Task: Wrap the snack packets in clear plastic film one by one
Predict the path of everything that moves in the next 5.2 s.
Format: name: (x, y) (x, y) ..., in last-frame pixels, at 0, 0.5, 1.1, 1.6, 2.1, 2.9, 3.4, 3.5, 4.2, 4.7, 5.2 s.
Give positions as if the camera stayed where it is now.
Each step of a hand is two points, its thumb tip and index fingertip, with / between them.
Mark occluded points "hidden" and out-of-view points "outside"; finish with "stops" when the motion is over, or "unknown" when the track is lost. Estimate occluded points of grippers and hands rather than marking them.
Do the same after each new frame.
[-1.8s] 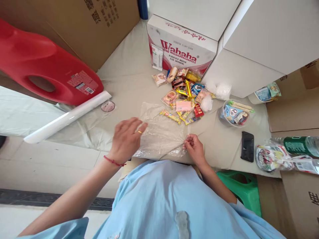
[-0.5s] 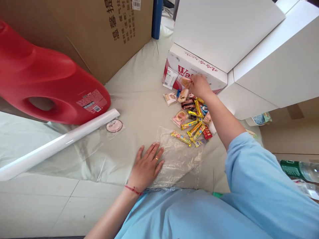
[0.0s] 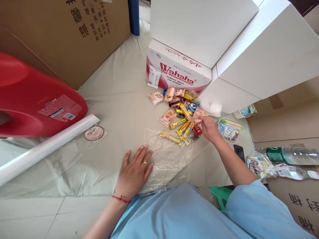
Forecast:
clear plastic film sheet: (167, 159) (167, 159) (167, 159) (167, 159) (167, 159) (167, 159) (167, 159) (167, 159) (167, 159) (162, 162) (162, 148)
pink wafer packet: (197, 120) (169, 113) (170, 121) (166, 120) (172, 141) (166, 152) (161, 163) (164, 161) (163, 160) (167, 161) (167, 161)
pink wafer packet: (167, 118) (167, 118) (167, 124) (164, 122) (171, 143) (165, 166) (162, 167) (162, 167) hidden hidden hidden
left hand: (151, 164)/(153, 151) (150, 163)/(150, 151) (150, 163)/(151, 151) (150, 163)/(150, 152) (151, 163)/(150, 150) (150, 164)/(149, 150) (150, 164)/(148, 150) (150, 164)/(149, 150) (145, 167)/(142, 152) (132, 190)/(138, 186) (123, 148)/(123, 139)
right hand: (201, 122)/(195, 117) (172, 114)/(167, 113) (174, 123)/(172, 119) (169, 130)/(168, 118) (172, 145)/(169, 140) (170, 155)/(167, 150) (166, 165)/(159, 155) (166, 166)/(161, 154) (163, 169)/(161, 151) (185, 182)/(182, 182) (187, 147)/(185, 143)

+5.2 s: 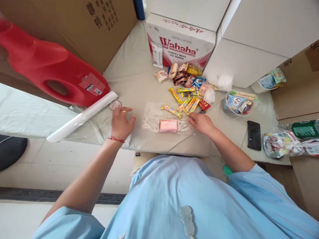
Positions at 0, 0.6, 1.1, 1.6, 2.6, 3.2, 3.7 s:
clear plastic film sheet: (167, 121) (168, 121) (162, 126) (164, 126) (158, 124) (162, 119) (252, 105)
pink wafer packet: (168, 125) (171, 125) (166, 126) (166, 126) (160, 123) (161, 119) (252, 105)
left hand: (133, 115)/(134, 109) (167, 129)/(171, 124) (143, 126)/(150, 124) (155, 123)/(154, 124) (172, 137)/(173, 127) (146, 139)/(149, 138) (156, 136)/(158, 133)
right hand: (189, 118)/(189, 116) (174, 109)/(174, 107) (174, 132)/(164, 130) (172, 131)/(163, 130) (165, 118)/(164, 117) (161, 122)/(162, 119) (267, 102)/(270, 93)

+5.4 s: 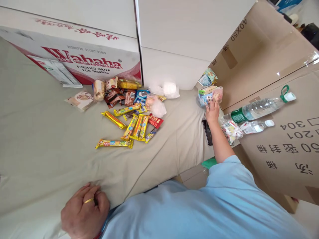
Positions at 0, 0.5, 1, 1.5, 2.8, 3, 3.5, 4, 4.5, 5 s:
clear plastic film sheet: (217, 96) (216, 81) (215, 85) stops
pink wafer packet: (217, 96) (216, 81) (215, 85) stops
clear plastic tub of snacks: (208, 97) (206, 85) (207, 88) stops
clear plastic film sheet: hidden hidden hidden (171, 91) (153, 145) (155, 142) (162, 151) (134, 150) (139, 156) (133, 159)
crumpled wad of plastic film: hidden hidden hidden (171, 89) (164, 132) (187, 125) (170, 109) stops
left hand: (98, 192)/(101, 187) (98, 191)/(101, 188) (98, 193)/(101, 189) (83, 204)/(86, 200) (151, 140)/(146, 142) (157, 133)/(153, 132) (166, 154)/(165, 153) (138, 157)/(136, 160) (138, 159)/(139, 161) (134, 155)/(135, 160)
right hand: (207, 107)/(207, 102) (208, 95)/(208, 91) (162, 111)/(159, 109) (168, 100)/(170, 100) (175, 130)/(178, 130) (198, 123)/(200, 125) (176, 131)/(177, 130) (154, 133)/(155, 133) (138, 152)/(143, 151) (139, 161)/(143, 159)

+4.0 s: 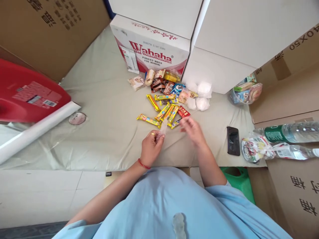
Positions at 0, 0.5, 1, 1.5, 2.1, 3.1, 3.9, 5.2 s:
clear plastic film sheet: (162, 129) (165, 135) (161, 136) (160, 127) (167, 134) (166, 140) (170, 134) (167, 133)
left hand: (164, 136)/(162, 138) (164, 137)/(164, 140) (162, 133)/(161, 138) (164, 137)/(160, 138) (155, 133)/(154, 136) (158, 131)/(156, 138) (168, 146)/(167, 146) (148, 151)/(152, 150)
right hand: (183, 121)/(182, 121) (166, 131)/(169, 133) (165, 138)/(167, 140) (171, 134)/(171, 136) (178, 133)/(180, 136) (172, 131)/(174, 132) (175, 138)/(176, 133) (157, 132)/(151, 127)

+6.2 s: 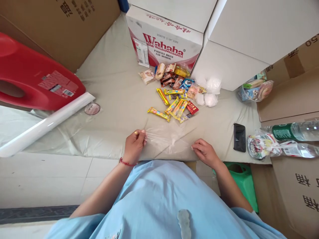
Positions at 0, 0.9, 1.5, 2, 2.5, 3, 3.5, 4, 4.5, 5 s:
pink wafer packet: (193, 91) (193, 91) (193, 91) (191, 91) (208, 87) (167, 138) (172, 140) (172, 140) (172, 140) hidden
yellow snack packet with dark stripe: (202, 90) (202, 90) (202, 90) (202, 90) (202, 90) (202, 90) (202, 90) (194, 92) (176, 131) (168, 137)
left hand: (147, 131)/(147, 137) (147, 124)/(148, 129) (160, 134)/(161, 124) (161, 135)/(161, 123) (162, 136)/(162, 123) (159, 134)/(162, 123) stops
right hand: (194, 149)/(188, 149) (194, 127)/(192, 130) (198, 132)/(196, 135) (193, 91)/(188, 89) (205, 85)/(205, 86) (169, 143)/(166, 136) (185, 125)/(181, 122) (195, 92)/(192, 91) (184, 134)/(182, 132) (174, 145)/(168, 135)

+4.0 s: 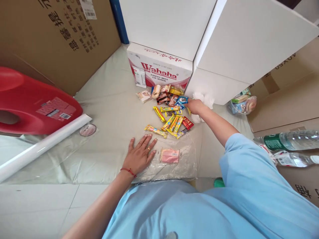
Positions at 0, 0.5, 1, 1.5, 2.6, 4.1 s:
clear plastic film sheet: (172, 158) (172, 158) (172, 158) (172, 158) (165, 157) (169, 145)
yellow snack packet with dark stripe: (189, 108) (174, 149) (167, 155) (168, 154) (168, 155) (170, 150)
left hand: (154, 150)/(157, 140) (154, 151)/(157, 140) (155, 151)/(157, 140) (155, 151)/(157, 140) (143, 172)/(148, 167) (164, 159)/(172, 151)
right hand: (190, 107)/(187, 107) (182, 151)/(180, 149) (172, 162)/(165, 152) (171, 161)/(166, 151) (184, 166)/(180, 167) (169, 139)/(169, 140)

